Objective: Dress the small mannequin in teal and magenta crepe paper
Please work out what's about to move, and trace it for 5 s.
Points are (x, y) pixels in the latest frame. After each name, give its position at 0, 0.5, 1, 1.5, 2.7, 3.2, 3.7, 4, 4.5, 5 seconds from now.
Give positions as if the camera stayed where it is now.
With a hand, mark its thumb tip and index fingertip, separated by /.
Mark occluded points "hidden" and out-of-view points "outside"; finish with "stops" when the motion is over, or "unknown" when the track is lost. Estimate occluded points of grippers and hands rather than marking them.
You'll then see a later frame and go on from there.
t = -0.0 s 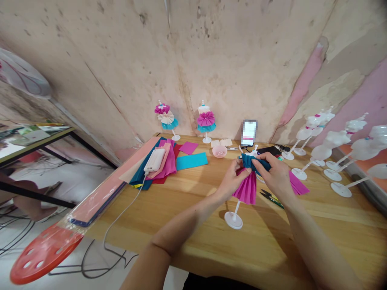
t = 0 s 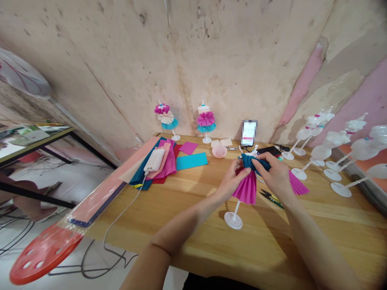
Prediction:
right hand: (255, 161)/(256, 161) (254, 161)/(256, 162) (254, 161)/(256, 162) (256, 159)/(257, 157) (253, 164)/(254, 158) (253, 165)/(253, 158) (251, 165)/(253, 158) (250, 164)/(253, 156) (252, 165)/(259, 157) (262, 156)/(261, 157)

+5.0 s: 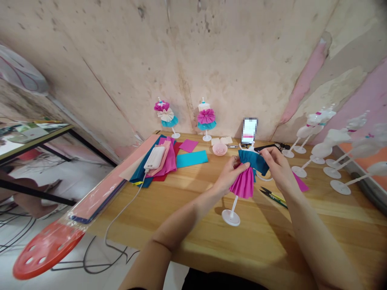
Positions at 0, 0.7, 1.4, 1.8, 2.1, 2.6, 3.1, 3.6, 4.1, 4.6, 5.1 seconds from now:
small white mannequin with magenta paper skirt: (242, 184) (242, 182) (242, 182) (243, 182) (244, 182) (244, 182) (245, 184) (241, 173) (235, 164) (240, 174) (243, 179)
left hand: (249, 163)/(247, 159) (247, 162)/(245, 159) (247, 163)/(246, 158) (247, 163)/(245, 158) (249, 164)/(246, 159) (249, 164)/(246, 157) (252, 166)/(250, 159) (247, 163)/(240, 145) (240, 156)/(232, 144) (246, 161)/(240, 146) (248, 162)/(244, 150)
right hand: (263, 153)/(261, 155) (253, 161)/(257, 154) (251, 162)/(257, 153) (251, 161)/(257, 153) (252, 161)/(258, 154) (252, 161)/(258, 154) (262, 154)/(263, 152) (276, 149)/(265, 149) (273, 153)/(260, 151) (253, 163)/(263, 146) (257, 160)/(258, 161)

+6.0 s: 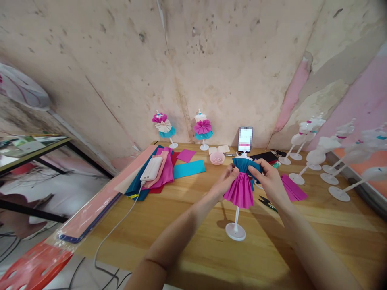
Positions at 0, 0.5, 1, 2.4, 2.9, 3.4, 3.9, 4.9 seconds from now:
pleated teal crepe paper strip: (246, 165) (244, 167) (246, 168) (245, 168) (245, 168) (245, 169) (246, 173) (246, 176)
left hand: (238, 168)/(243, 165) (247, 177)/(246, 167) (245, 174)/(247, 172) (242, 171)/(247, 170) (247, 176)/(248, 172) (248, 177)/(248, 175) (248, 182)/(246, 168) (247, 182)/(247, 168)
right hand: (250, 168)/(252, 170) (248, 169)/(250, 170) (249, 168)/(251, 170) (247, 172)/(249, 174) (248, 172)/(249, 173) (249, 170)/(254, 165) (246, 176)/(251, 161) (245, 178)/(251, 165)

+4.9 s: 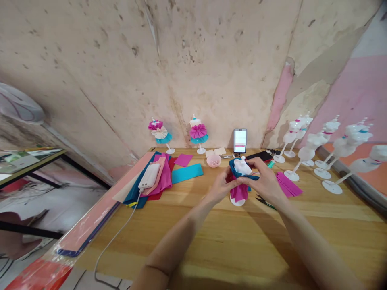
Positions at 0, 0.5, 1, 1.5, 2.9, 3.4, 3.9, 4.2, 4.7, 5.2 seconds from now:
pleated teal crepe paper strip: (240, 175) (239, 169) (239, 165) (240, 165) (241, 166) (240, 169) (240, 169) (236, 168) (241, 167) (241, 168)
left hand: (241, 181)/(241, 167) (235, 173)/(236, 162) (236, 173)/(236, 163) (235, 170)/(237, 164) (237, 172)/(239, 168) (239, 175)/(239, 166) (240, 175)/(241, 166) (236, 172)/(237, 165) stops
right hand: (239, 177)/(243, 164) (246, 170)/(246, 165) (246, 169)/(247, 170) (242, 171)/(245, 172) (242, 170)/(246, 171) (241, 173)/(246, 161) (249, 165)/(248, 159) (244, 172)/(245, 164) (245, 169)/(246, 171) (244, 168)/(246, 170)

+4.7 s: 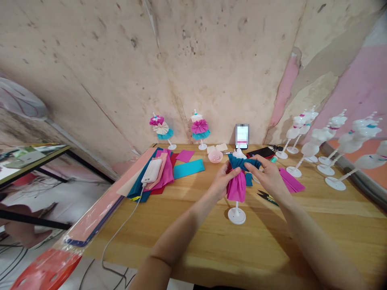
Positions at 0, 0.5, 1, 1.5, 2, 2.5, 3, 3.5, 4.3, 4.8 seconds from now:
pleated teal crepe paper strip: (243, 163) (243, 163) (243, 163) (245, 172) (243, 164) stops
left hand: (240, 169)/(239, 160) (239, 168)/(240, 161) (238, 167)/(241, 163) (240, 176)/(242, 168) (237, 167)/(240, 161) stops
right hand: (247, 164)/(248, 167) (247, 163)/(248, 166) (247, 162)/(247, 163) (240, 173)/(249, 147) (245, 167)/(247, 163) (243, 168)/(242, 166) (242, 168)/(241, 164) (243, 166)/(245, 168) stops

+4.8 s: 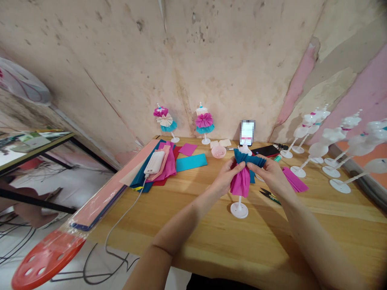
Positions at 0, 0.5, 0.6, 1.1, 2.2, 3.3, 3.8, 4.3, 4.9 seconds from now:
small white mannequin with magenta paper skirt: (241, 180) (242, 181) (242, 181) (243, 180) (241, 170) (240, 180) stops
pleated teal crepe paper strip: (250, 160) (249, 159) (249, 159) (247, 161) (246, 167) (248, 159) stops
left hand: (245, 163)/(245, 157) (244, 163)/(244, 155) (244, 163)/(244, 155) (243, 165)/(243, 155) (247, 173)/(240, 155) (244, 162)/(242, 158) (245, 163)/(244, 158) stops
right hand: (249, 164)/(250, 165) (248, 162)/(247, 163) (248, 162)/(248, 163) (247, 164)/(252, 159) (248, 171)/(264, 140) (252, 163)/(250, 163) (252, 162)/(253, 161) stops

